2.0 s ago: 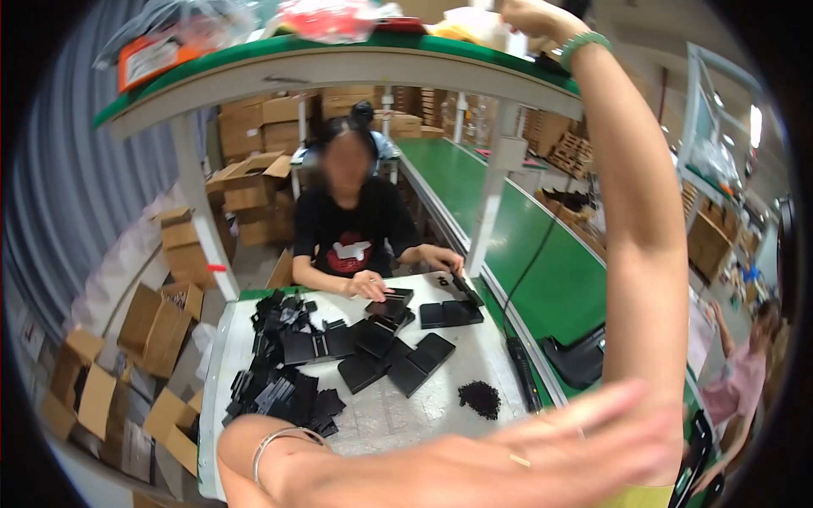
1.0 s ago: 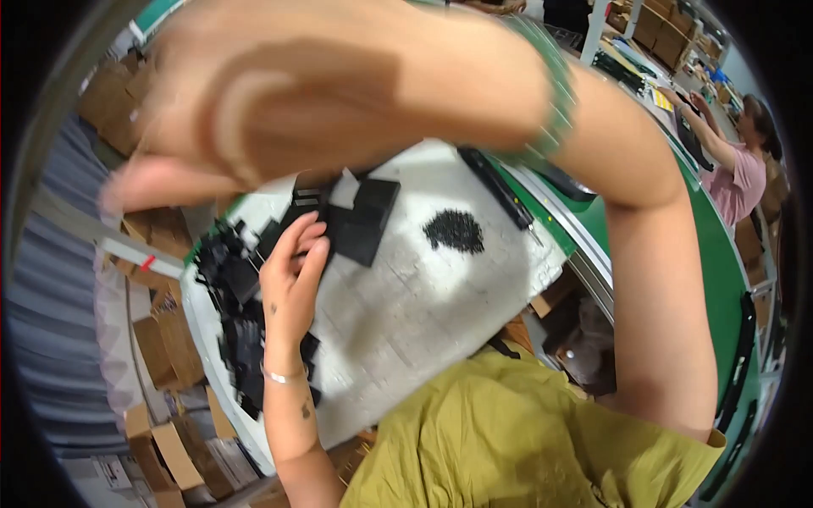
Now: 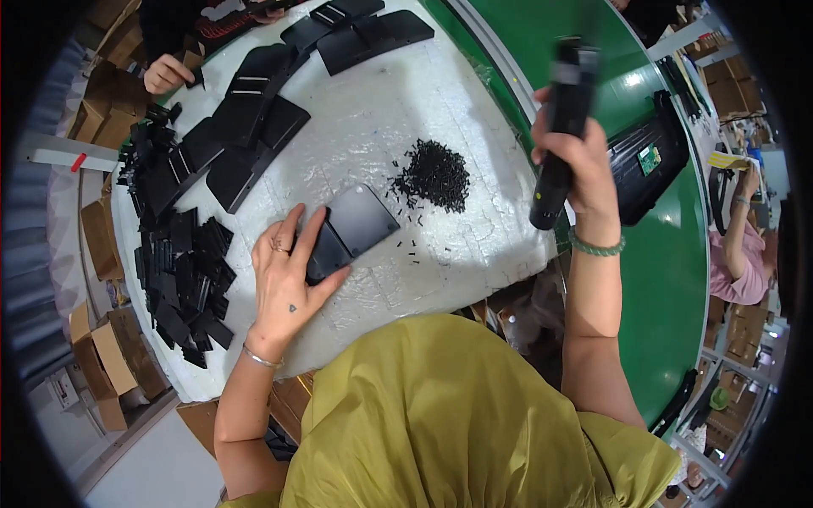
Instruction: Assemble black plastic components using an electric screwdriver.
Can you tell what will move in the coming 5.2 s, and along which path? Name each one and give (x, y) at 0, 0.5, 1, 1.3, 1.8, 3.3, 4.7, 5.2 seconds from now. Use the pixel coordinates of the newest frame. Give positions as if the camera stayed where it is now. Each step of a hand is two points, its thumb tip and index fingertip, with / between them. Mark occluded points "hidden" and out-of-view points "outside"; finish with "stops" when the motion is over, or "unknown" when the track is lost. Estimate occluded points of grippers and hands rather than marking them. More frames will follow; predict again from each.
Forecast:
black electric screwdriver: (563, 133) (580, 208) (588, 232) (593, 278) (525, 408) (313, 336) (521, 356) (465, 409)
black plastic panel assembly: (340, 237) (331, 224) (314, 281) (314, 281) (314, 281) (315, 290) (290, 307) (290, 307)
left hand: (336, 271)/(318, 212) (328, 259)/(308, 201) (362, 304)/(335, 246) (414, 289)/(410, 269) (381, 305)/(368, 301) (324, 282)/(307, 261) (382, 311)/(364, 303) (358, 324)/(347, 307)
right hand: (547, 136)/(535, 97) (553, 206)/(556, 161) (611, 235)/(609, 160) (660, 317)/(690, 207) outside/(473, 495) (238, 356)/(236, 325) (481, 452)/(522, 425) (382, 482)/(389, 486)

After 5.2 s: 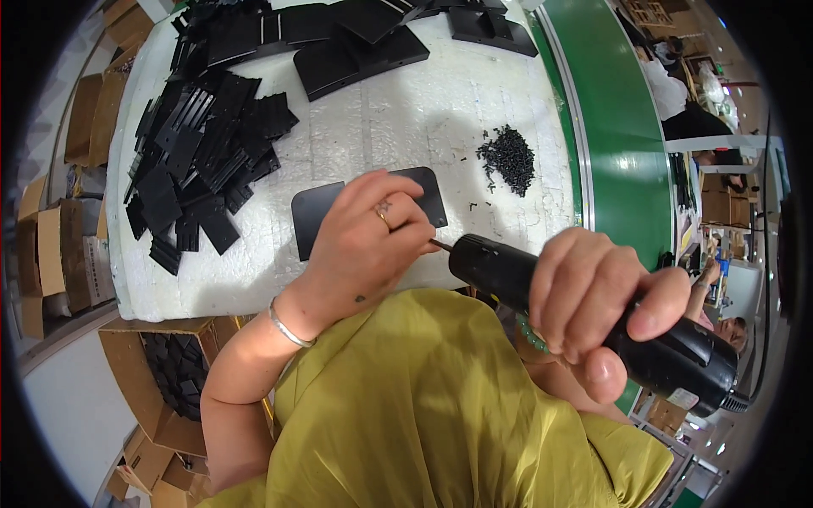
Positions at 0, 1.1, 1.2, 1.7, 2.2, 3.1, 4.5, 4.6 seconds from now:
black electric screwdriver: (597, 317) (473, 295) (463, 287) (528, 183) (518, 184) (564, 190) (642, 231) (646, 238)
black plastic panel assembly: (366, 211) (379, 207) (373, 204) (352, 129) (386, 224) (122, 270) (141, 252) (141, 252)
left hand: (426, 258)/(433, 232) (389, 206)/(367, 182) (385, 203)/(363, 181) (336, 155)/(325, 120) (274, 190)/(333, 191) (121, 272)/(88, 277) (496, 52)/(493, 9) (489, 54)/(490, 9)
right hand: (581, 373)/(650, 324) (408, 301)/(440, 265) (397, 301)/(427, 261) (494, 182)/(517, 87) (463, 236)/(476, 134) (514, 199)/(518, 139) (629, 229)/(638, 200) (635, 238)/(645, 209)

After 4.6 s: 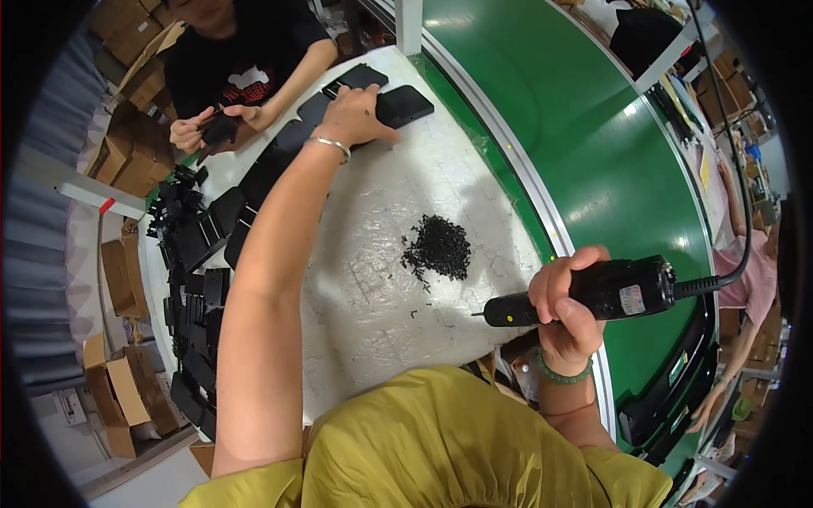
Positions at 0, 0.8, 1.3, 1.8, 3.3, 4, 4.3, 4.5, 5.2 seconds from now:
black electric screwdriver: (582, 295) (477, 224) (471, 338) (423, 418) (334, 410) (486, 314) (500, 360) (507, 358) (431, 417)
black plastic panel assembly: (386, 112) (355, 342) (366, 354) (366, 354) (376, 351) (370, 337) (370, 345) stops
left hand: (394, 135)/(375, 85) (343, 374)/(328, 318) (381, 313)/(374, 298) (371, 340)/(366, 332) (368, 354)/(359, 335) (385, 330)/(379, 303) (422, 306)/(423, 294) (422, 298)/(422, 290) (390, 345)/(394, 322)
right hand: (562, 304)/(575, 256) (450, 220)/(454, 176) (486, 349)/(504, 254) (446, 481)/(475, 458) (306, 404)/(308, 379) (457, 309)/(466, 270) (494, 368)/(523, 315) (520, 372)/(554, 312) (442, 456)/(469, 430)

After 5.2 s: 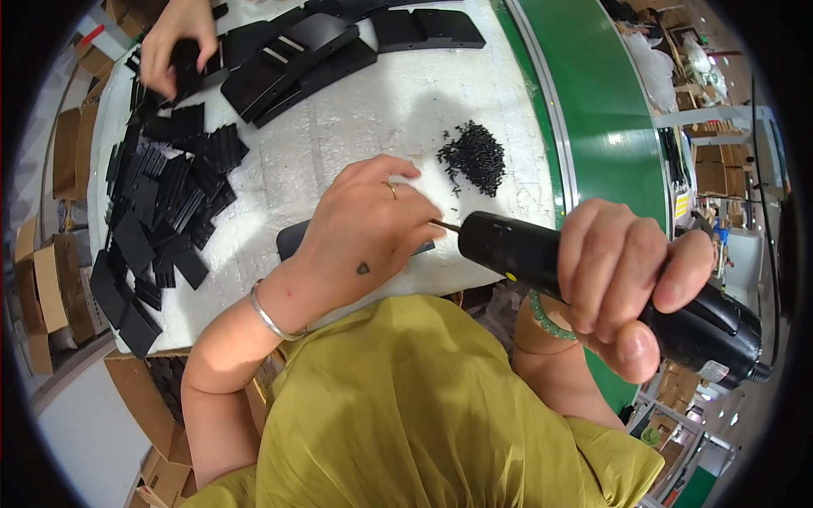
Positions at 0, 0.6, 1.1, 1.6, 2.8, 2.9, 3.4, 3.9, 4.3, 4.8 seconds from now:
black electric screwdriver: (610, 290) (463, 349) (430, 357) (430, 343) (382, 239) (406, 218) (443, 183) (485, 197) (550, 273) (568, 285)
black plastic panel assembly: (123, 305) (123, 305) (123, 305) (123, 305) (123, 305) (123, 305) (117, 350) hidden hidden hidden
black plastic panel assembly: (353, 244) (374, 232) (378, 233) (375, 226) (270, 195) (125, 267) (119, 334) hidden hidden hidden
black plastic panel assembly: (428, 29) (428, 29) (428, 29) (428, 29) (428, 29) (428, 29) (428, 29) (428, 29) (436, 28) (453, 31)
left hand: (419, 238)/(441, 209) (356, 245)/(343, 203) (358, 246)/(350, 213) (355, 238)/(343, 212) (228, 309)/(235, 303) (146, 333)/(148, 326) (140, 368)/(141, 365) (103, 285)/(108, 256) (418, 50)/(419, 8) (420, 61)/(433, 3)
right hand: (621, 340)/(677, 287) (415, 379)/(467, 334) (385, 391)/(421, 353) (382, 354)/(402, 315) (376, 268)/(349, 153) (399, 208)/(380, 128) (445, 142)/(412, 98) (455, 210)/(445, 148) (499, 284)/(526, 226) (511, 299)/(549, 258)

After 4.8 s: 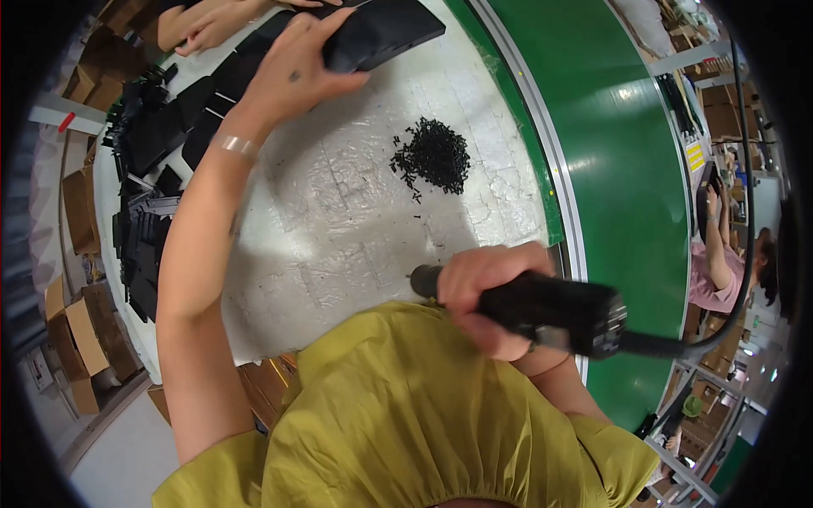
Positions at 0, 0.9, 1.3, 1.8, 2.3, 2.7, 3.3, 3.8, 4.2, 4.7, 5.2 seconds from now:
black electric screwdriver: (521, 302) (580, 324) (563, 367) (455, 390) (331, 313) (321, 314) (402, 234) (476, 75) (533, 117) (587, 170) (593, 250)
black plastic panel assembly: (375, 34) (315, 264) (315, 264) (315, 264) (326, 269) (330, 261) (339, 261) (339, 254) (347, 255) stops
left hand: (354, 74)/(348, 12) (409, 250)/(424, 230) (397, 266)/(405, 254) (310, 248)/(287, 184) (338, 262)/(322, 223) (339, 253)/(332, 226) (337, 262)/(327, 232) (329, 227)/(318, 196) (389, 157)/(381, 134) (427, 171)/(406, 155) (413, 195)/(396, 181)
right hand: (459, 320)/(487, 278) (602, 365)/(675, 295) (573, 420)/(647, 380) (444, 415)/(508, 381) (290, 310)/(271, 227) (269, 299)/(263, 264) (305, 254)/(319, 184) (425, 71)/(434, 39) (479, 96)/(510, 53) (586, 167)/(618, 93) (602, 282)/(658, 184)

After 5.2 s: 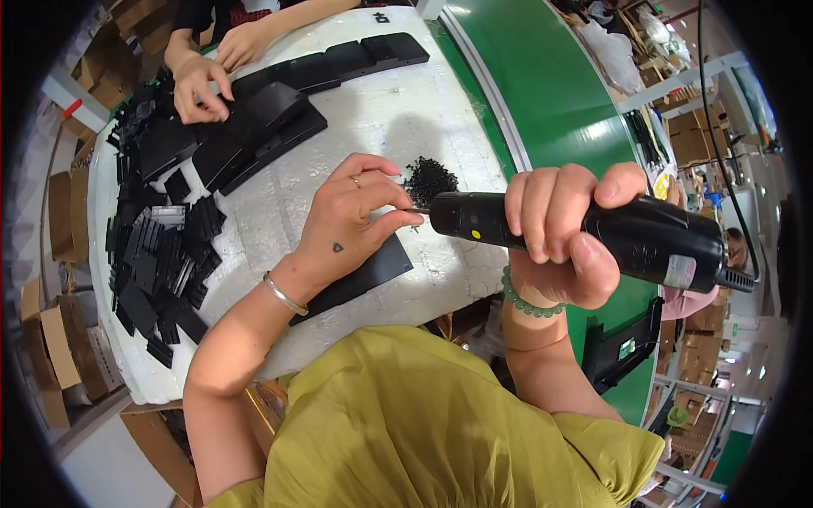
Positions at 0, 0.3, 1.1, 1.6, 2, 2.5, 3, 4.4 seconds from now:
black electric screwdriver: (578, 231) (525, 291) (400, 351) (386, 360) (389, 358) (388, 351) (453, 282) (463, 276)
black plastic panel assembly: (352, 278) (352, 278) (343, 270) (343, 269) (343, 273) (344, 268) (361, 254) (125, 372)
left hand: (416, 219)/(403, 206) (390, 247)/(393, 220) (350, 275)/(326, 250) (354, 274)/(330, 250) (353, 276)/(331, 254) (355, 272)/(331, 250) (362, 293)/(316, 227) (116, 384)/(90, 391)
right hand: (587, 250)/(616, 184) (503, 317)/(552, 257) (371, 373)/(384, 338) (364, 370)/(357, 347) (372, 373)/(380, 356) (364, 367)/(377, 341) (389, 343)/(435, 226) (411, 293)/(425, 239)

